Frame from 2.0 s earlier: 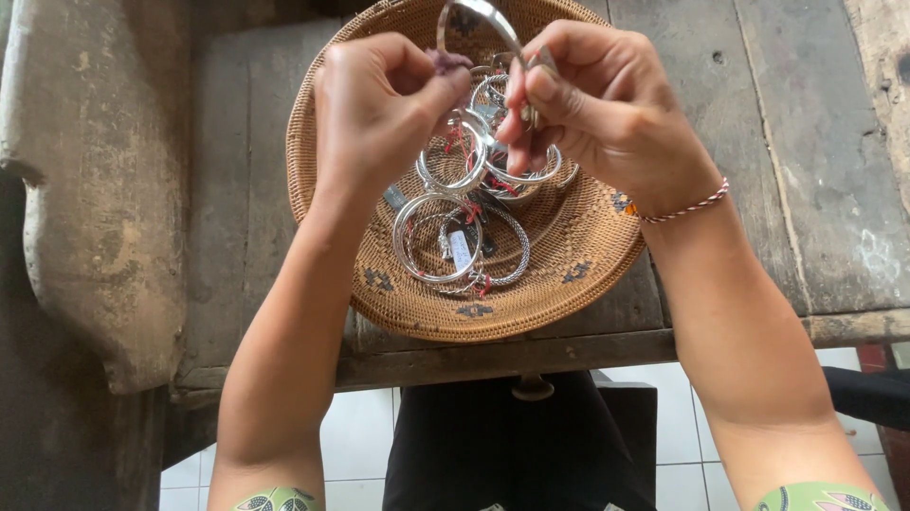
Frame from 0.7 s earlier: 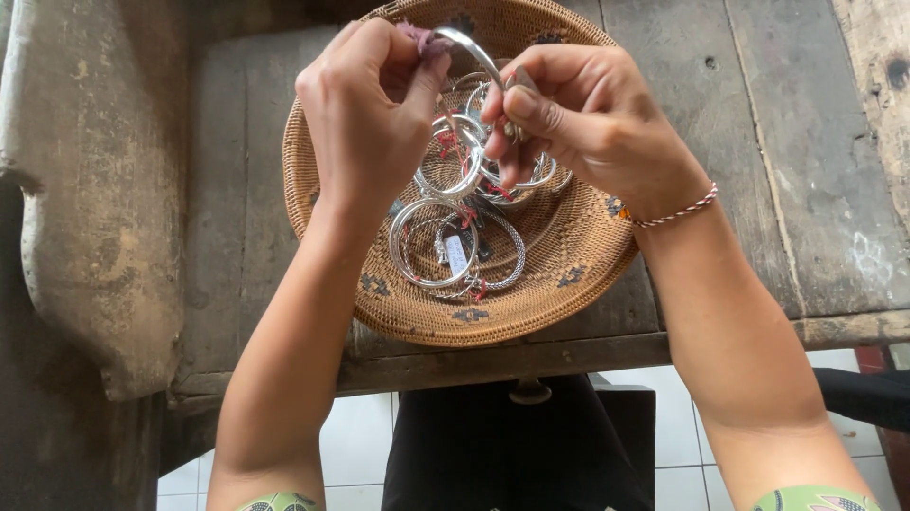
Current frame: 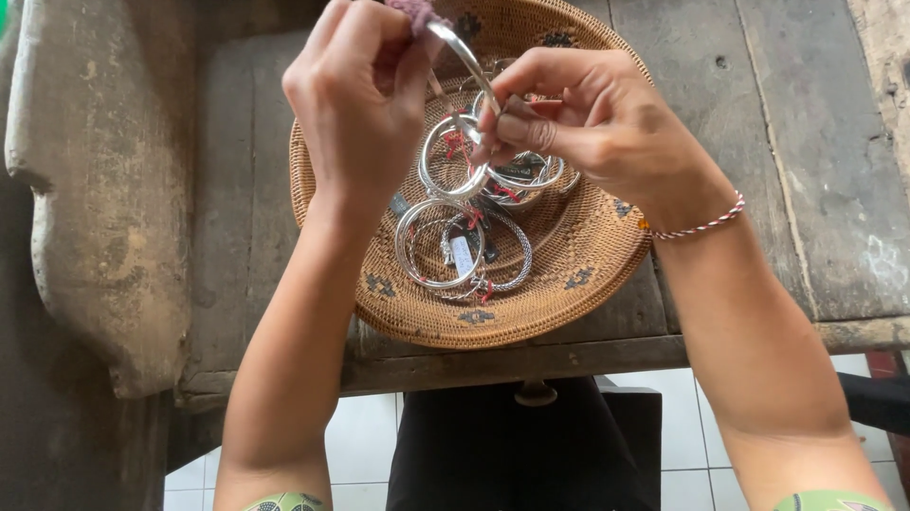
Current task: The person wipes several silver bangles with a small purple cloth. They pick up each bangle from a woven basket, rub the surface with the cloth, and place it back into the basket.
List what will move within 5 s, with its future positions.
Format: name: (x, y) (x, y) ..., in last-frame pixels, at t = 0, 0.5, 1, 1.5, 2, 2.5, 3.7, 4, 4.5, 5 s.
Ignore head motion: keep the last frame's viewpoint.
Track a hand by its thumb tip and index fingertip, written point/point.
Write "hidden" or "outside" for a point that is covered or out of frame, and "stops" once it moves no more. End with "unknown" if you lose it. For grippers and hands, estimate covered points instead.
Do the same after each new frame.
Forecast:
smooth silver bangle: (461, 78) (471, 89) (475, 90) (478, 95) (483, 68) (508, 22) (518, 37) (526, 39) (523, 40) (515, 41)
small purple cloth: (412, 13) (426, 27) (425, 46) (444, 39) (447, 74) (451, 46) (501, 95) (497, 95) (500, 104) (477, 61)
left hand: (432, 34)/(417, 55) (444, 46)/(427, 61) (453, 64)/(435, 88) (450, 52)/(433, 79) (468, 95)/(451, 111) (474, 76)/(476, 75) (518, 118)/(493, 117) (494, 103)/(492, 99) (486, 108)/(487, 105) (481, 95)/(484, 75)
right hand: (491, 132)/(482, 119) (503, 144)/(494, 140) (506, 150)/(499, 145) (506, 143)/(492, 137) (527, 132)/(517, 116) (544, 90)/(544, 70) (559, 57)/(554, 43) (576, 51)/(569, 31) (572, 55)/(564, 38) (566, 76)/(559, 48)

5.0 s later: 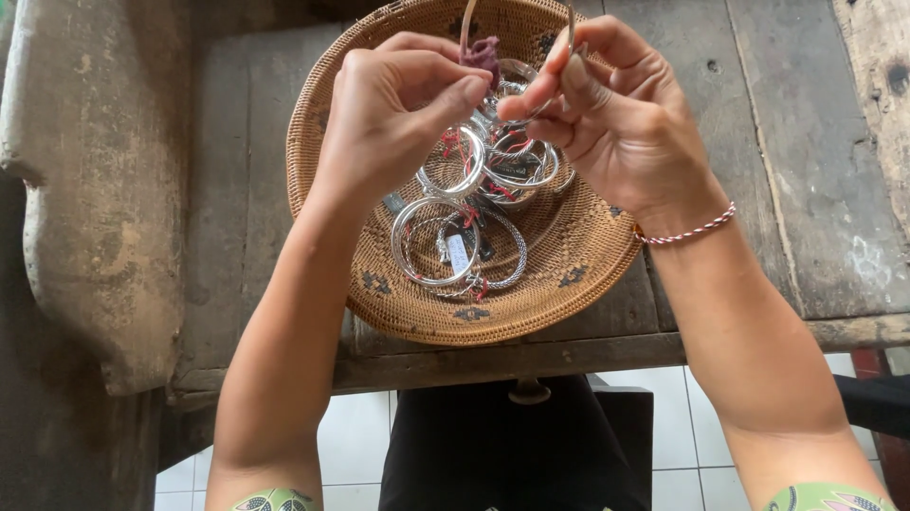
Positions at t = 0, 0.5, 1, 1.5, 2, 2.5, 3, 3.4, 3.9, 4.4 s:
smooth silver bangle: (519, 40) (489, 76) (491, 100) (478, 66) (484, 102) (479, 77) (501, 114) (482, 81) (492, 94) (485, 103)
small purple cloth: (481, 60) (444, 32) (478, 33) (454, 86) (457, 30) (454, 89) (511, 66) (444, 54) (442, 32) (455, 27)
left hand: (484, 93)/(487, 74) (455, 53)/(433, 43) (479, 38)/(465, 52) (473, 98)/(440, 105) (467, 48)/(448, 74) (468, 102)/(441, 106) (494, 67)/(493, 76) (455, 66)/(436, 86) (459, 54)/(436, 65) (464, 44)/(442, 67)
right hand: (569, 76)/(562, 48) (539, 112)/(523, 94) (524, 124)/(512, 109) (526, 121)/(521, 110) (515, 125)/(504, 128) (526, 121)/(519, 103) (516, 123)/(498, 130) (525, 119)/(519, 103) (532, 106)/(520, 109) (518, 122)/(512, 121)

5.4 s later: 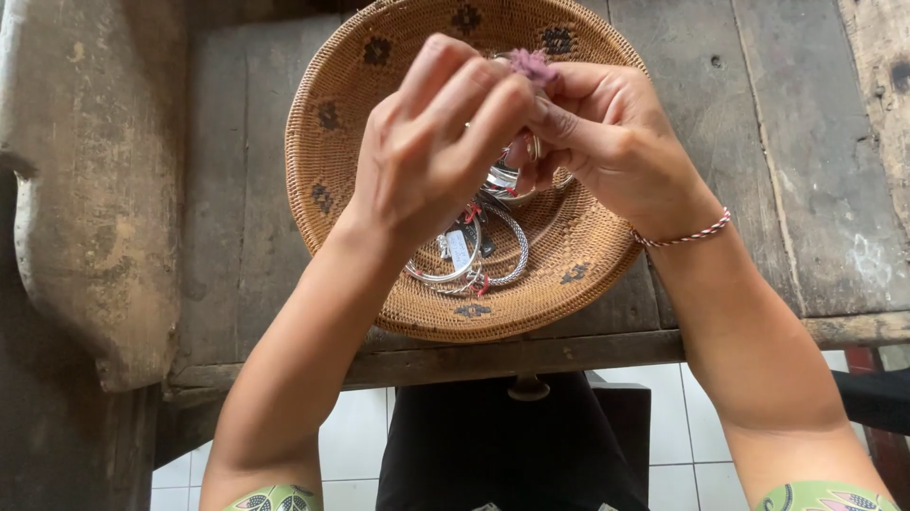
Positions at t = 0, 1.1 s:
smooth silver bangle: (520, 121) (489, 52)
small purple cloth: (529, 67) (453, 48)
left hand: (510, 68)/(503, 89) (466, 62)/(446, 76)
right hand: (527, 111)/(508, 115) (543, 103)/(537, 91)

